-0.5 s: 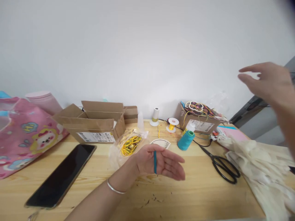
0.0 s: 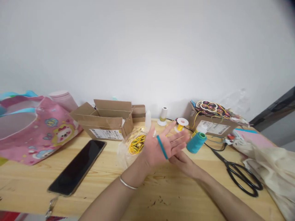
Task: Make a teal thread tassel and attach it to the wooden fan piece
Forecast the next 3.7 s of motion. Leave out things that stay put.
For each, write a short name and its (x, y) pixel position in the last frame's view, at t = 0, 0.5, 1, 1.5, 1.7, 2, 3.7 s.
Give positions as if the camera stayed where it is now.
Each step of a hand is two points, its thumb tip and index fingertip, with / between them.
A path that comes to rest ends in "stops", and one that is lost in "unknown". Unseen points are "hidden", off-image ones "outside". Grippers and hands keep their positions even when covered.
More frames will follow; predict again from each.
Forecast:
teal thread bundle: (162, 147) (169, 148) (165, 143) (174, 151) (175, 154) (168, 141) (194, 133)
left hand: (156, 125)/(176, 123) (162, 126)/(181, 130) (155, 119)/(184, 124) (166, 126)/(192, 138) (169, 127)/(202, 150) (157, 118)/(186, 122) (188, 111)/(214, 113)
right hand: (169, 156)/(163, 161) (176, 150)/(175, 154) (171, 151)/(167, 156) (172, 142)/(174, 143) (171, 136)/(173, 138) (173, 142)/(169, 146) unknown

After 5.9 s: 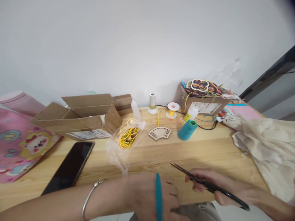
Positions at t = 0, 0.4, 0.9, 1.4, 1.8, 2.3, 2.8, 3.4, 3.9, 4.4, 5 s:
teal thread bundle: (159, 196) (158, 202) (159, 201) (169, 162) (175, 155) (177, 158) (176, 161) (165, 158) (169, 153) (172, 148) (166, 154)
black scissors: (210, 185) (194, 190) (198, 185) (234, 156) (236, 158) stops
left hand: outside outside outside (186, 207)/(208, 194) (174, 184)/(204, 201) (174, 183)/(208, 205) (171, 182)/(204, 208) (172, 143)/(184, 177) (174, 146)/(180, 162) (150, 132)/(155, 128) (171, 144)/(174, 153)
right hand: (208, 201)/(191, 186) (190, 207)/(174, 197) (192, 202)/(179, 185) (231, 150)/(226, 149) (181, 156)/(169, 152) (182, 153)/(179, 157) (181, 153)/(180, 158) (175, 149)/(174, 154) (175, 148)/(174, 152) (176, 140)/(176, 145) (175, 141)/(174, 143)

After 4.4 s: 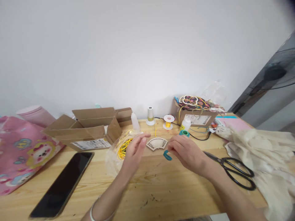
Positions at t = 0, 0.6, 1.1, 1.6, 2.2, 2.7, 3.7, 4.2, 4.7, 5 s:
teal thread bundle: (167, 155) (161, 162) (159, 159) (159, 156) (163, 160) (163, 162) (153, 153) (154, 147) (157, 148) (165, 156)
left hand: (147, 140)/(151, 137) (165, 151)/(169, 160) (161, 148)/(164, 150) (158, 146)/(162, 146) (162, 149)/(167, 146) (158, 145)/(169, 149) (139, 138)/(151, 135) (142, 137)/(150, 133) (160, 145)/(164, 144) (167, 152)/(172, 153)
right hand: (170, 148)/(170, 152) (170, 149)/(169, 152) (185, 145)/(181, 144) (163, 160)/(164, 161) (170, 164)/(170, 163) (165, 152)/(161, 148) (154, 156)/(152, 151) (155, 153)/(158, 159) (162, 145)/(162, 142) (161, 147)/(158, 148)

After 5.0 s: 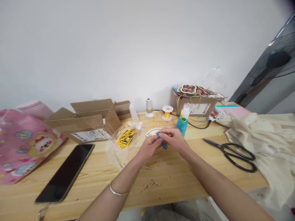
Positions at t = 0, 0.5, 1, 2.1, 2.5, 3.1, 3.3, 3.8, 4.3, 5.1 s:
teal thread bundle: (162, 142) (162, 141) (159, 138) (160, 128) (161, 129) (165, 131) (162, 134) (159, 145) (161, 141) (155, 141)
teal thread cone: (182, 126) (182, 126) (182, 126) (182, 126) (182, 126) (182, 126) (182, 126) (182, 126) (182, 126) (191, 122)
left hand: (164, 138)/(170, 139) (163, 137)/(169, 138) (160, 134)/(165, 135) (141, 126)/(153, 129) (152, 134)/(154, 133) (158, 137)/(159, 137) (151, 130)/(156, 127) (162, 135)/(165, 144) (164, 138)/(162, 148) (159, 134)/(162, 139)
right hand: (158, 134)/(156, 135) (160, 133)/(159, 136) (163, 131)/(162, 133) (170, 126)/(172, 129) (170, 124)/(169, 125) (171, 125)/(171, 129) (167, 130)/(165, 133) (164, 136)/(161, 138) (164, 137)/(162, 140) (190, 123)/(191, 116)

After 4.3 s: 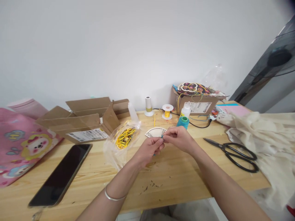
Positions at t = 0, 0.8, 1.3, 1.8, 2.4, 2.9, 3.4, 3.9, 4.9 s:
teal thread bundle: (161, 141) (155, 141) (155, 141) (154, 141) (158, 146) (161, 145) (159, 146) (159, 143) (158, 143)
teal thread cone: (183, 123) (192, 121) (201, 118) stops
left hand: (165, 138)/(162, 149) (159, 134)/(162, 138) (159, 135)/(163, 139) (158, 133)/(161, 140) (164, 136)/(165, 147) (163, 135)/(168, 145) (163, 138)/(165, 145) stops
right hand: (164, 137)/(162, 140) (191, 123)/(192, 115) (199, 120)/(204, 111) (162, 134)/(170, 140) (160, 134)/(159, 137) (162, 133)/(162, 139) (161, 135)/(160, 139) (162, 130)/(161, 137) (161, 134)/(162, 138)

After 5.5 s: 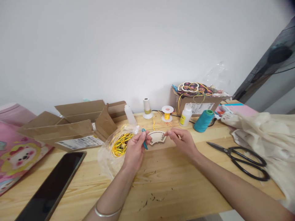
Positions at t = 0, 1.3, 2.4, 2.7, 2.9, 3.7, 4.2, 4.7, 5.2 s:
teal thread bundle: (144, 139) (149, 143) (150, 144) (150, 144) (150, 144) (160, 145) stops
left hand: (146, 132)/(150, 132) (152, 135)/(155, 136) (153, 137)/(156, 137) (153, 137)/(157, 137) (153, 137)/(157, 137) (163, 145)/(167, 153) stops
right hand: (168, 131)/(164, 137) (168, 132)/(165, 137) (168, 132)/(165, 137) (167, 132)/(165, 138) (167, 132)/(165, 138) (162, 144)/(161, 142) (162, 144)/(163, 143) stops

